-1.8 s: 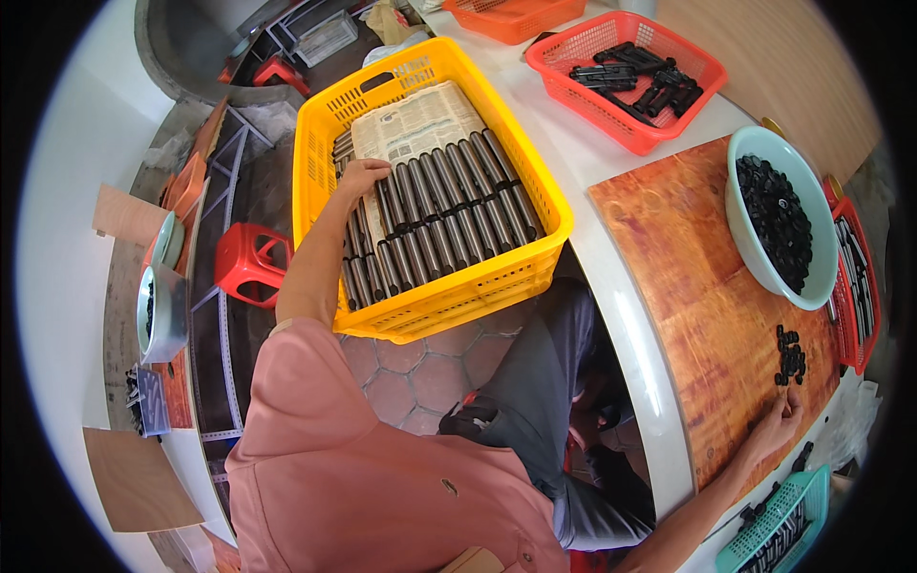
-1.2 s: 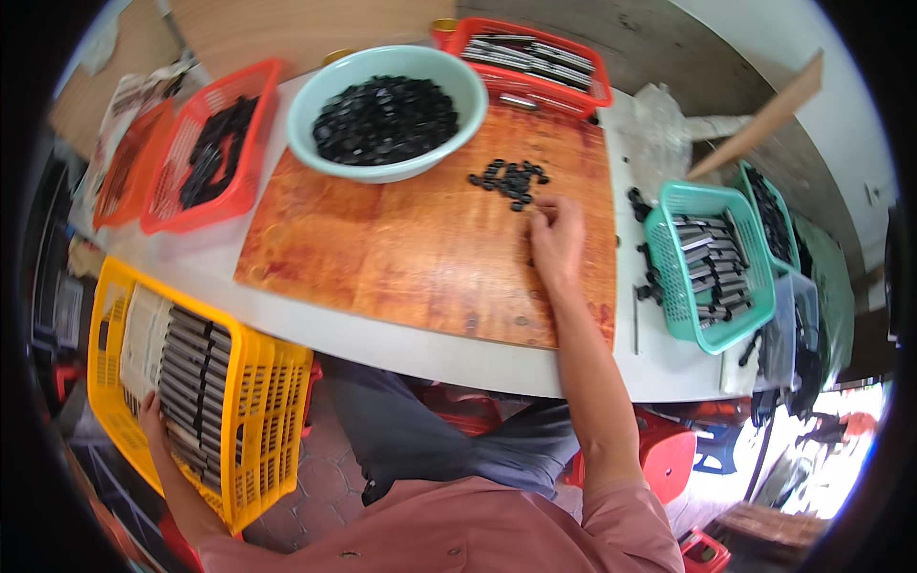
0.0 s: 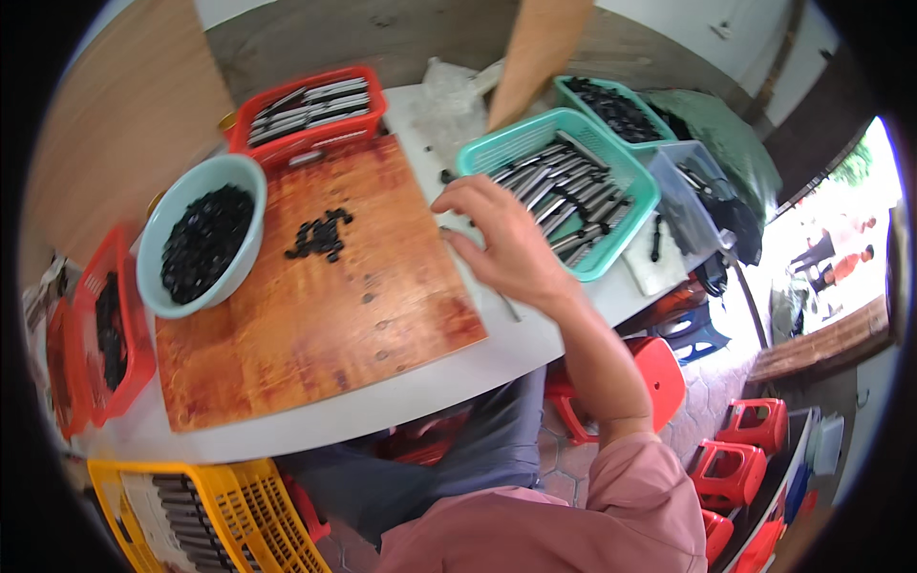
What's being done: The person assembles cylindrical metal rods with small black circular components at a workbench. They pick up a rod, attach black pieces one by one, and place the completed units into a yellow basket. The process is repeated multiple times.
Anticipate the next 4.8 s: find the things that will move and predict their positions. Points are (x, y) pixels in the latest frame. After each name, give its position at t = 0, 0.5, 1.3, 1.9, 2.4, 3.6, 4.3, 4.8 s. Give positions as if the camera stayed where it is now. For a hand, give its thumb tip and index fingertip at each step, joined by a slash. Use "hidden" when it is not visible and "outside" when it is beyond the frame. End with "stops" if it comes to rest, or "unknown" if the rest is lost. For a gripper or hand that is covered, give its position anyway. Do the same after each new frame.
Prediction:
steel tube with black fitting: hidden hidden hidden hidden hidden (396, 264) (349, 319) (328, 321)
bunch of steel tubes: hidden hidden hidden (573, 169) (423, 205) (442, 226) stops
left hand: (168, 541)/(151, 549) (149, 350)/(151, 338) (254, 292)/(256, 287) (268, 289)/(270, 285) (267, 291)/(269, 285) (321, 316)/(319, 295) (317, 304)/(326, 280) (302, 292)/(313, 277)
right hand: (455, 232)/(442, 205) (542, 251)/(508, 204) (539, 237)/(527, 221) (599, 186)/(594, 167) (446, 221)/(442, 199) (398, 236)/(397, 238) (380, 348)/(356, 340) (378, 305)/(360, 285)

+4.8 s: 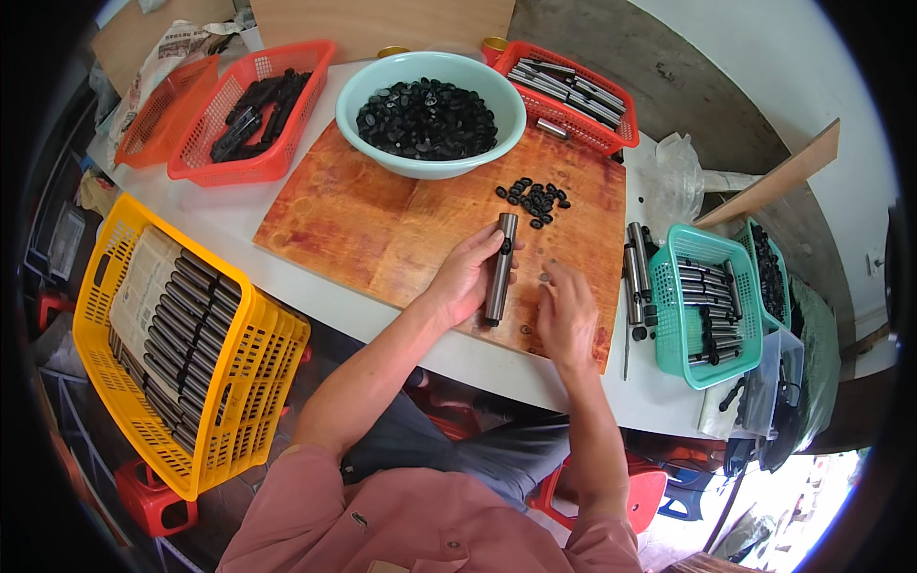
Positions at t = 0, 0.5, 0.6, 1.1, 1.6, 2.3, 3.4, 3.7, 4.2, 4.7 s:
thin metal pick tool: (626, 350) (626, 350) (626, 350) (625, 350) (609, 310) (555, 282) (549, 287) (551, 287) (560, 282) (591, 310)
left hand: (501, 232)/(515, 226) (498, 241)/(514, 229) (495, 241)/(510, 228) (504, 252)/(522, 245) (506, 248)/(521, 247) (512, 253)/(526, 248) (506, 247)/(521, 239) (508, 251)/(522, 240) (502, 246)/(517, 243) (495, 245)/(511, 239)
right hand: (548, 289)/(550, 265) (554, 304)/(557, 299) (588, 322)/(591, 317) (634, 361)/(633, 361) (608, 311)/(615, 300) (549, 279)/(557, 275) (540, 281)/(548, 279) (541, 281)/(548, 280) (560, 279)/(564, 279) (632, 354)/(638, 351)

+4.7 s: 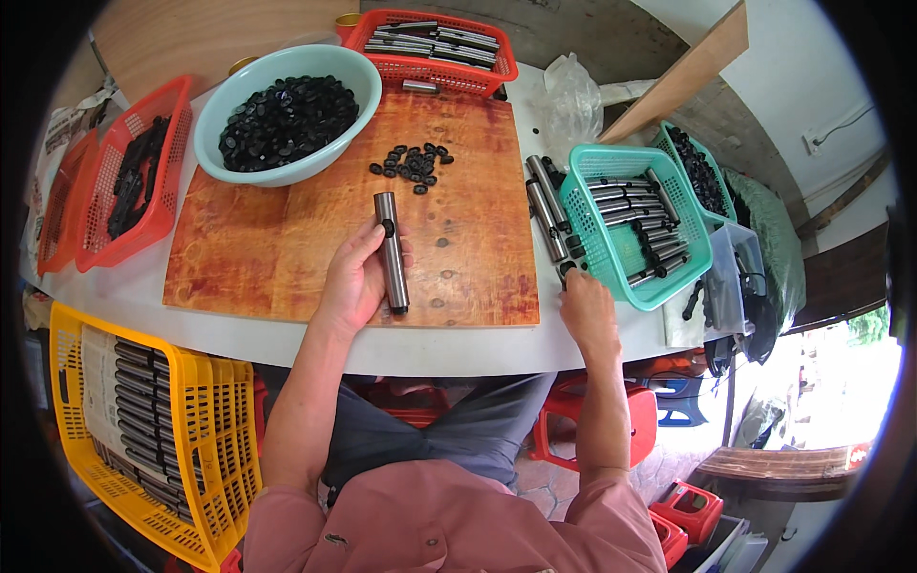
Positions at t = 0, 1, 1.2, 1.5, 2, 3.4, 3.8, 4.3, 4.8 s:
steel tube with black fitting: (391, 254) (394, 250) (393, 250) (396, 253) (402, 253) (390, 262) (398, 268) (395, 273) (392, 245)
thin metal pick tool: (500, 263) (566, 288) stops
left hand: (378, 227)/(396, 215) (378, 226)/(393, 209) (379, 225)/(393, 210) (382, 228)/(398, 214) (389, 230)/(405, 211) (382, 220)/(410, 223) (397, 229)/(418, 234) (412, 260)/(413, 240) (401, 251)/(409, 220)
right hand: (568, 291)/(574, 285) (433, 197)/(436, 195) (453, 198)/(451, 193) (458, 220)/(445, 205) (444, 232)/(443, 212) (430, 225)/(431, 211) (430, 216)/(425, 209) (426, 221)/(418, 217) (430, 228)/(423, 209)

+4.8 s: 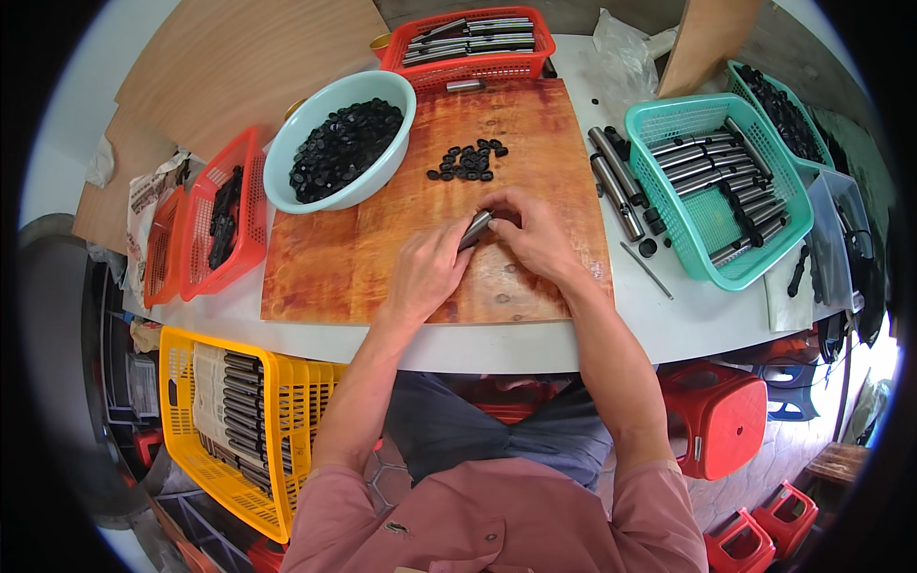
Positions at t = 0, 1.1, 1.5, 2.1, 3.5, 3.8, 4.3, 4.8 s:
steel tube with black fitting: (458, 246) (463, 249) (462, 247) (456, 258) (471, 259) (442, 234) (431, 257) (437, 261)
left hand: (468, 250)/(469, 219) (480, 250)/(476, 232) (476, 255)/(472, 234) (480, 256)/(469, 242) (487, 262)/(477, 248) (460, 225)/(454, 208) (418, 220)/(443, 231) (429, 225)/(450, 235)
right hand: (495, 224)/(485, 206) (509, 232)/(497, 215) (489, 208)/(495, 208) (471, 194)/(481, 200) (477, 189)/(489, 194) (499, 156)/(495, 175) (495, 179)/(496, 191) (487, 186)/(494, 194)

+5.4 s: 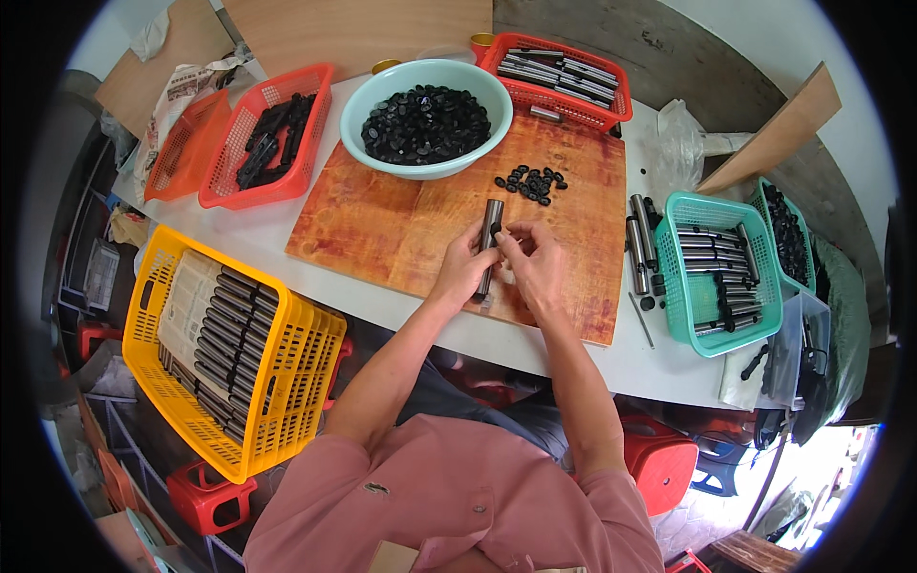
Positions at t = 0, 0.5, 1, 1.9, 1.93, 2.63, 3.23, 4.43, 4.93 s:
steel tube with black fitting: (487, 249) (491, 250) (492, 274) (492, 281) (493, 280) (493, 278) (493, 280) (496, 264) (494, 262)
small black oval piece: (497, 229) (508, 232) (520, 253) hidden hidden hidden hidden hidden hidden
left hand: (499, 249)/(503, 227) (506, 256)/(496, 213) (507, 263)/(526, 256) (516, 261)/(521, 267) (516, 262)/(523, 267) (509, 265)/(521, 269) (515, 265)/(517, 271) (513, 266)/(517, 246) (518, 266)/(515, 251)
right hand: (502, 237)/(510, 231) (508, 235)/(511, 235) (535, 259)/(529, 244) (531, 268)/(523, 250) (532, 266)/(526, 247) (521, 269)/(525, 240) (526, 262)/(530, 237) (532, 257)/(530, 245) (510, 216)/(517, 219)

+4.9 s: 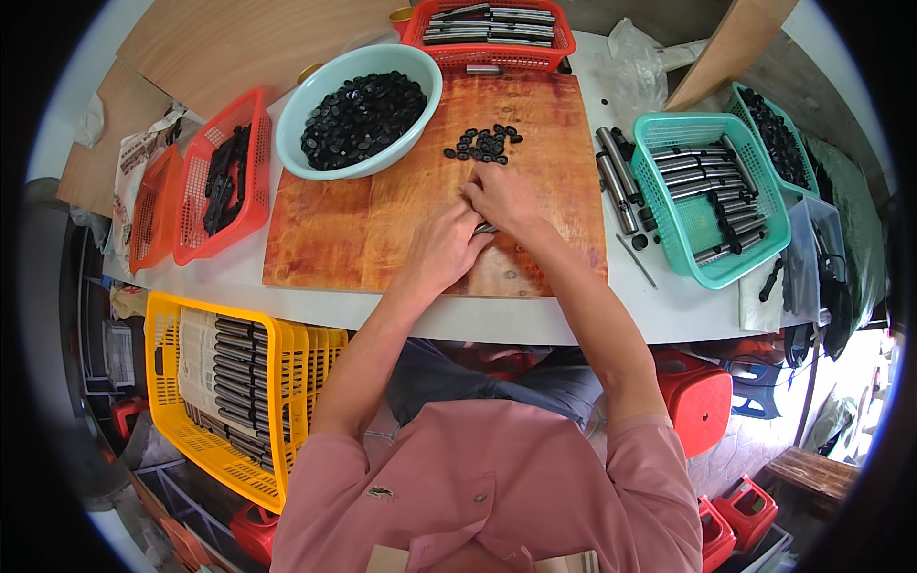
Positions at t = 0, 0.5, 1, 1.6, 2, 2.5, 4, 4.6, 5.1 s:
steel tube with black fitting: (466, 236) (473, 243) (475, 245) (452, 239) (452, 249) (464, 250) (450, 255) (447, 239) (447, 226)
left hand: (491, 235)/(483, 220) (490, 243)/(482, 230) (490, 248)/(483, 233) (443, 205)/(464, 212) (445, 207)/(470, 217) (470, 220)/(485, 217) (453, 224)/(469, 230) (463, 233)/(457, 210) (458, 226)/(457, 197)
right hand: (471, 184)/(480, 185) (485, 178)/(486, 179) (491, 181)/(491, 177) (511, 160)/(509, 166) (505, 160)/(505, 166) (502, 162)/(504, 165) (499, 163)/(501, 168) (497, 166)/(500, 168) (466, 193)/(472, 189)

